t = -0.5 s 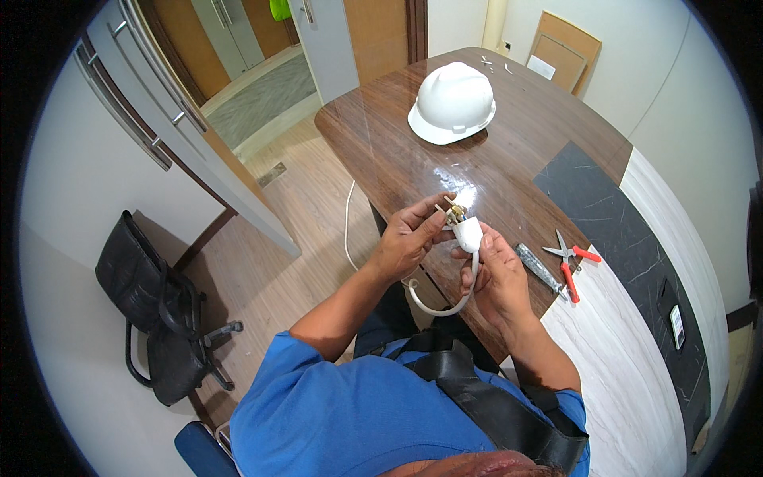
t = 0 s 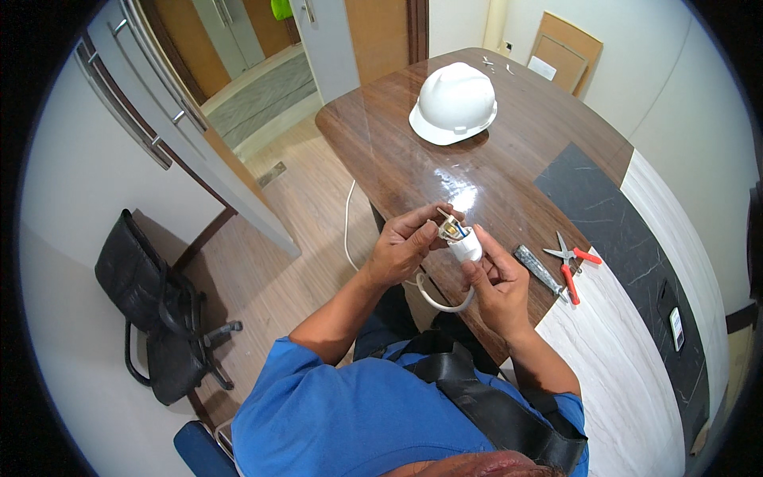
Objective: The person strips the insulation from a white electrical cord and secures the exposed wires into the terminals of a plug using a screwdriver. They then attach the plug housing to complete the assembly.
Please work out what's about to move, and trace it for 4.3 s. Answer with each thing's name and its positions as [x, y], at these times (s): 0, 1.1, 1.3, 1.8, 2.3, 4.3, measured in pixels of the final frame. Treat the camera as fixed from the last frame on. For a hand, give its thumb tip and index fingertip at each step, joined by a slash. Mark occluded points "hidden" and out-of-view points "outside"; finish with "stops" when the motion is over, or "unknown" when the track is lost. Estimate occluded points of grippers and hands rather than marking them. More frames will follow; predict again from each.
white plug housing: [466, 246] [469, 250] [472, 249] [492, 250] [491, 256] [498, 242]
plug insert with metal prongs: [449, 227] [457, 228] [461, 225] [490, 222] [488, 220] [499, 218]
left hand: [428, 227]/[451, 207] [443, 234]/[455, 213] [452, 229]/[461, 210] [487, 226]/[487, 212] [489, 215]/[482, 208] [496, 210]/[500, 212]
right hand: [465, 265]/[474, 226] [473, 267]/[468, 239] [487, 257]/[467, 244] [499, 258]/[483, 251] [498, 264]/[481, 260] [508, 252]/[496, 242]

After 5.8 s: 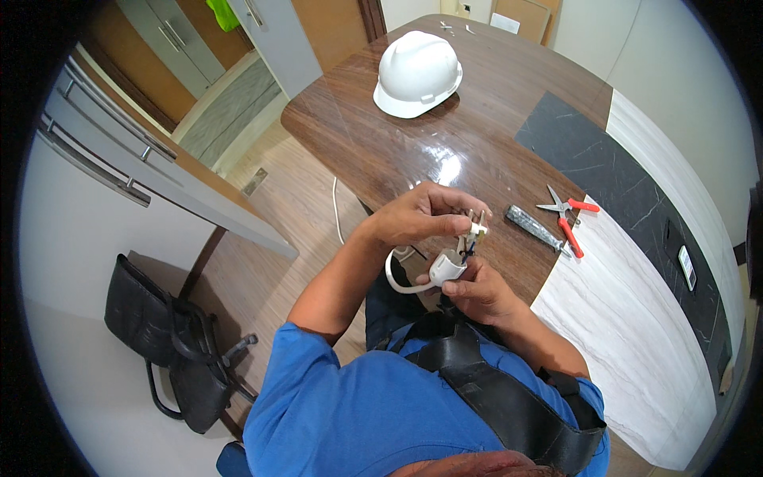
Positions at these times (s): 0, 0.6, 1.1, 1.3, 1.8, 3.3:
white plug housing: [447, 267] [470, 236] [472, 225] [471, 220] [465, 211] [462, 212]
plug insert with metal prongs: [476, 228] [473, 208] [470, 197] [466, 192] [457, 189] [450, 194]
white electrical cord: [398, 287] [425, 267] stops
left hand: [468, 225]/[483, 215] [469, 214]/[476, 199] [463, 200]/[470, 184] [454, 189]/[465, 177] [445, 187]/[456, 171] [437, 201]/[454, 182]
right hand: [447, 281]/[432, 266] [456, 250]/[459, 232] [459, 240]/[470, 213] [457, 232]/[479, 200] [456, 230]/[474, 197] [449, 229]/[468, 190]

